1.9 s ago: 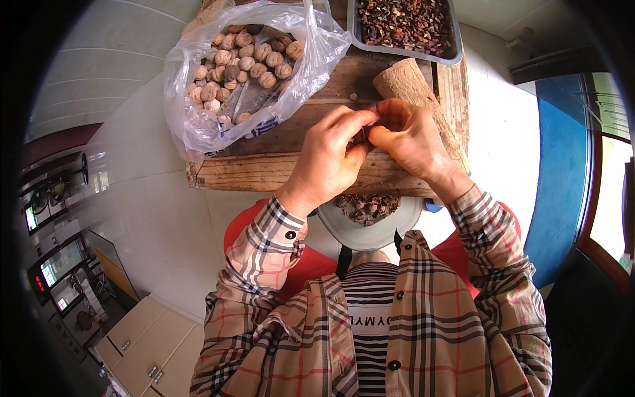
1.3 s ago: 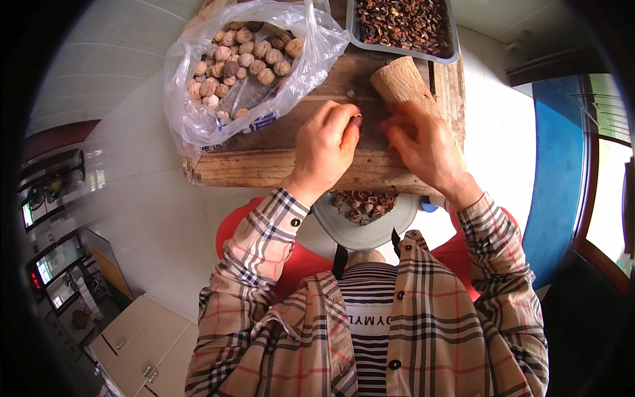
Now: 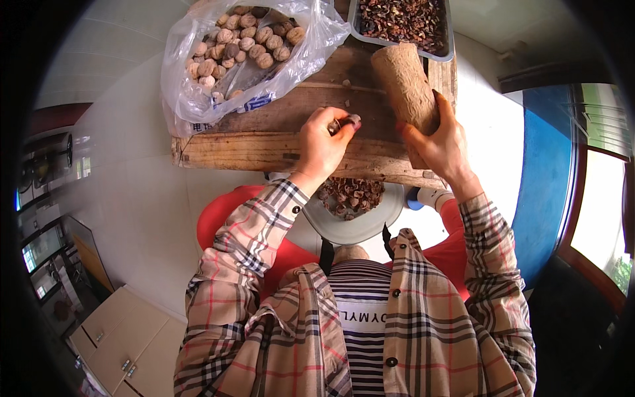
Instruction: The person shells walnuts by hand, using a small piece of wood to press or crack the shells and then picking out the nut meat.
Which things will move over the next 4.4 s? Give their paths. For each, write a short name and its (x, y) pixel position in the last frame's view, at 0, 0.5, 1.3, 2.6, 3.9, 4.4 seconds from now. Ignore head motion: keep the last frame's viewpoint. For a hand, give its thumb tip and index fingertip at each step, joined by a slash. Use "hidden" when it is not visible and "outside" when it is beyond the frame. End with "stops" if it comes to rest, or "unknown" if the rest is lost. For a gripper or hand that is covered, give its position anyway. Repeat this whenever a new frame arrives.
cracked walnut: (342, 124) (352, 115) (341, 106) (334, 102) (345, 100) (360, 103)
left hand: (353, 126)/(347, 118) (360, 120)/(356, 107) (361, 109)/(362, 95) (352, 103)/(343, 92) (348, 104)/(350, 83) (348, 113)/(358, 95)
right hand: (404, 127)/(437, 95) (377, 123)/(374, 99) (376, 100)/(367, 106) (387, 97)/(374, 92) (361, 103)/(366, 97) (368, 106)/(366, 95)

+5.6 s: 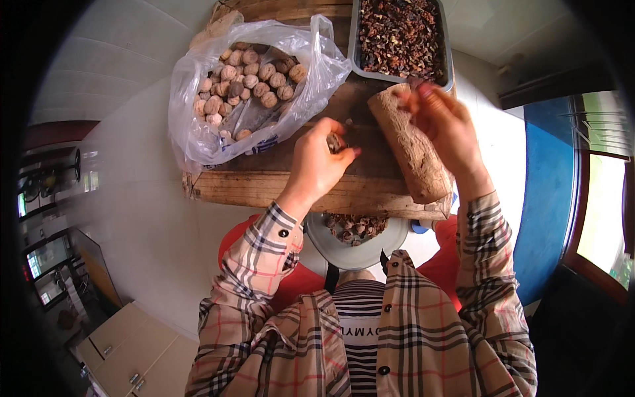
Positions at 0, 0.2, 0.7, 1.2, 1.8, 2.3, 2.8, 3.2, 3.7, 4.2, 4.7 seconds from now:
short wooden log: (410, 142) (410, 142) (410, 142) (405, 141) (394, 176) (390, 168) (408, 165) (399, 167) (394, 162) (403, 158) (406, 141)
cracked walnut: (336, 143) (334, 135) (353, 137) (367, 161) (361, 165) (359, 167) (362, 161) (363, 163) (360, 163) (361, 165) (354, 156)
left hand: (343, 148)/(341, 135) (341, 145)/(349, 120) (347, 142)/(356, 127) (364, 167)/(364, 155) (360, 169)/(357, 164) (362, 169)/(357, 164) (360, 168)/(357, 155) (361, 169)/(359, 156) (362, 169)/(357, 162) (361, 172)/(357, 162) (352, 159)/(358, 150)
right hand: (418, 97)/(405, 99) (399, 113)/(391, 107) (365, 145)/(367, 138) (396, 160)/(430, 116) (391, 201)/(415, 150) (393, 198)/(420, 146) (400, 186)/(432, 145) (393, 190)/(425, 146) (390, 193)/(424, 141) (395, 183)/(430, 133) (397, 159)/(429, 121)

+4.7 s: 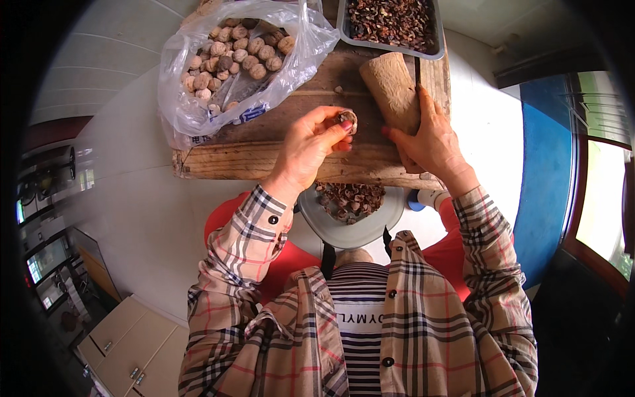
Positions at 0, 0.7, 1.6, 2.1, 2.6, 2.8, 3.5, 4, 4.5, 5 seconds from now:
left hand: (345, 123)/(351, 116) (341, 112)/(350, 105) (329, 107)/(345, 96) (338, 110)/(345, 102) (343, 116)/(346, 106) (339, 114)/(345, 106) (331, 106)/(347, 102) (326, 104)/(340, 107) (330, 101)/(341, 113) (335, 104)/(340, 116)
right hand: (393, 126)/(424, 89) (363, 114)/(359, 103) (368, 110)/(369, 105) (354, 123)/(353, 105) (356, 128)/(353, 112) (355, 126)/(353, 111) (370, 113)/(366, 107) (358, 118)/(351, 108) (358, 113)/(355, 106) (352, 107)/(353, 109)

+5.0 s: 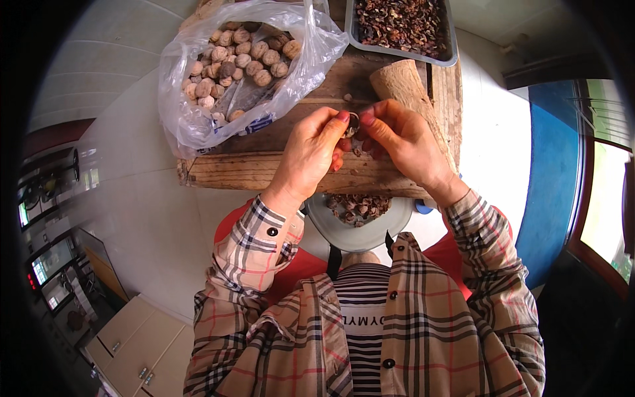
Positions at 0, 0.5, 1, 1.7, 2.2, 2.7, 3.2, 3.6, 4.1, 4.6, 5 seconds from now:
cracked walnut: (351, 124) (348, 122) (352, 117) (362, 126) (360, 127) (355, 121) (352, 116) (349, 117) (333, 125) stops
left hand: (345, 116)/(350, 128) (342, 116)/(348, 123) (346, 115)/(352, 126) (354, 117)/(359, 132) (348, 111)/(363, 120) (341, 107)/(357, 123) (344, 114)/(343, 118) (346, 120)/(344, 119) (351, 121)/(348, 120) (355, 124)/(349, 122) (358, 123)/(349, 120)
right hand: (363, 120)/(364, 120) (370, 134)/(370, 128) (358, 111)/(358, 115) (367, 114)/(359, 125) (369, 109)/(356, 116) (368, 99)/(358, 116) (354, 119)/(357, 118) (359, 114)/(356, 116) (373, 109)/(367, 105) (367, 121)/(363, 106) (364, 124)/(362, 105)

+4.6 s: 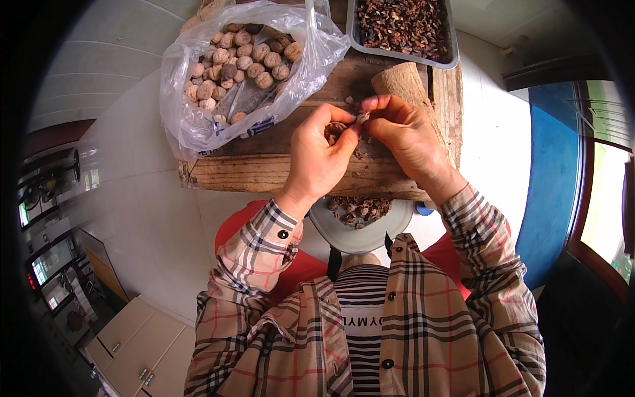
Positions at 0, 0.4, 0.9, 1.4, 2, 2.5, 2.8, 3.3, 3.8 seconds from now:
cracked walnut: (336, 131) (338, 128) (339, 128) (355, 125) (359, 128) (359, 132) stops
left hand: (356, 127)/(351, 125) (360, 126)/(351, 123) (356, 126)/(354, 121) (355, 128)/(355, 125) (356, 130)/(359, 127) (351, 131)/(359, 131) (350, 133)/(355, 133) (356, 140)/(357, 139) (355, 134)/(358, 130)
right hand: (368, 124)/(365, 109) (366, 127)/(364, 108) (367, 131)/(367, 103) (373, 131)/(365, 111) (377, 137)/(369, 117) (370, 142)/(365, 120) (372, 146)/(363, 122) (376, 145)/(366, 129) (372, 141)/(365, 122)

